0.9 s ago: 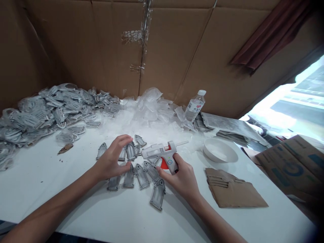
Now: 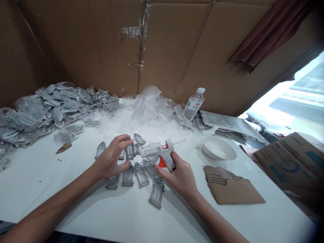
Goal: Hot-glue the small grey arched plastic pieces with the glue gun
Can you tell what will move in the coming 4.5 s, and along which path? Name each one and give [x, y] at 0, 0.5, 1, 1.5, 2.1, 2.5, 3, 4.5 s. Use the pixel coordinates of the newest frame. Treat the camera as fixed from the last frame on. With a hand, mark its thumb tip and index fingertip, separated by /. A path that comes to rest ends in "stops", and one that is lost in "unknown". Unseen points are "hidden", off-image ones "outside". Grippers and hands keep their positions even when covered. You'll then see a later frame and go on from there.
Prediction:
white hot glue gun with red trigger: [163, 150] [164, 150] [165, 149] [166, 148] [164, 149] [164, 149] [165, 148] [171, 143]
grey arched plastic piece: [130, 151] [128, 149] [130, 149] [134, 158] [134, 158] [135, 159] [132, 155] hidden
left hand: [127, 156]/[134, 141] [126, 154]/[132, 139] [129, 159]/[130, 135] [134, 168]/[130, 137] [134, 169]/[130, 137] [134, 169]/[131, 137] [132, 166]/[131, 137] [142, 145]/[140, 127]
right hand: [157, 164]/[170, 165] [158, 162]/[172, 164] [159, 163]/[173, 164] [160, 162]/[172, 162] [159, 162]/[171, 162] [158, 162]/[171, 163] [159, 161]/[172, 163] [165, 155]/[177, 158]

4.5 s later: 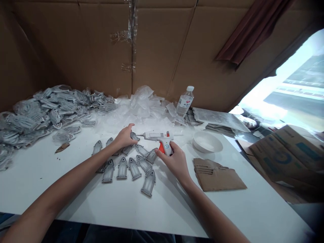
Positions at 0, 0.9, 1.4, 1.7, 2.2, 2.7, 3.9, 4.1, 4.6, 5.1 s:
white hot glue gun with red trigger: [162, 138] [160, 139] [159, 140] [157, 142] [153, 146] [152, 147] [151, 147] stops
grey arched plastic piece: hidden [121, 151] [119, 154] [120, 152] [119, 151] [118, 149] [117, 148] [116, 147] [118, 150] [121, 159]
grey arched plastic piece: [134, 136] [123, 137] stops
left hand: [137, 141]/[135, 125] [121, 158]/[121, 134] [119, 161]/[120, 136] [120, 160]/[120, 135] [120, 159]/[119, 137] [119, 158]/[117, 137] [118, 157]/[116, 135] [118, 156]/[114, 135] [119, 159]/[115, 134] [122, 169]/[118, 138]
right hand: [156, 149]/[167, 151] [154, 150]/[166, 154] [152, 151]/[165, 155] [151, 154]/[163, 156] [149, 159]/[161, 159] [146, 162]/[160, 161] [147, 161]/[160, 160] [146, 161]/[160, 160] [146, 160]/[160, 160] [148, 158]/[161, 159]

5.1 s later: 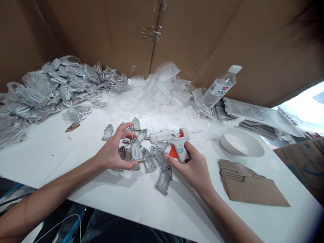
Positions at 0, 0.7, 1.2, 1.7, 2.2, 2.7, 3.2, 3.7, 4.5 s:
white hot glue gun with red trigger: [175, 139] [172, 140] [171, 140] [170, 140] [171, 140] [176, 137] [193, 139] [208, 148] [203, 152]
grey arched plastic piece: [136, 150] [137, 151] [137, 152] [137, 153] [136, 151] [134, 144] [133, 142] [132, 142] [128, 135]
left hand: [135, 161]/[134, 125] [136, 162]/[136, 126] [136, 163]/[137, 127] [137, 163]/[137, 128] [136, 163]/[140, 131] [134, 154]/[134, 123] [133, 150]/[131, 129] [132, 150]/[129, 143] [130, 142]/[125, 135]
right hand: [168, 154]/[184, 157] [163, 156]/[181, 157] [163, 156]/[181, 158] [163, 156]/[181, 158] [164, 155]/[182, 158] [167, 150]/[187, 155] [191, 154]/[197, 154] [201, 156]/[210, 163] [194, 153]/[206, 150]

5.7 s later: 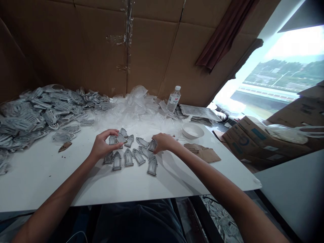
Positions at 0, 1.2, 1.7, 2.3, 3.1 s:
grey arched plastic piece: [120, 138] [107, 154] [107, 155] [112, 161] [118, 162]
grey arched plastic piece: [108, 158] [107, 158] [107, 158] [111, 164] [117, 164]
grey arched plastic piece: [146, 153] [146, 153] [146, 153] [144, 153] [141, 144]
grey arched plastic piece: [152, 166] [152, 168] [148, 154] [146, 154] [143, 144]
grey arched plastic piece: [153, 145] [154, 166] [149, 154] [147, 154] [144, 145]
left hand: [123, 142]/[117, 137] [106, 162]/[111, 145] [107, 164]/[115, 146] [110, 172]/[119, 151] [118, 171]/[124, 153]
right hand: [154, 153]/[154, 142] [155, 178]/[152, 161] [155, 160]/[144, 150] [152, 160]/[140, 152] [149, 149]/[135, 141]

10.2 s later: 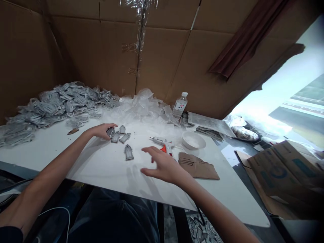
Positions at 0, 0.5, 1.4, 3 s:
grey arched plastic piece: [110, 132] [116, 135] [103, 136] hidden
grey arched plastic piece: [112, 134] [116, 135] [101, 134] hidden
grey arched plastic piece: [116, 137] [118, 136] [104, 136] hidden
grey arched plastic piece: [123, 130] [123, 130] [104, 135] hidden
grey arched plastic piece: [125, 138] [125, 138] [121, 128] hidden
grey arched plastic piece: [129, 153] [129, 152] [120, 129] hidden
left hand: [110, 139]/[117, 127] [114, 142]/[123, 129] [104, 143]/[111, 126] unknown
right hand: [143, 170]/[142, 150] [126, 163]/[124, 146] [119, 129]/[123, 125] outside

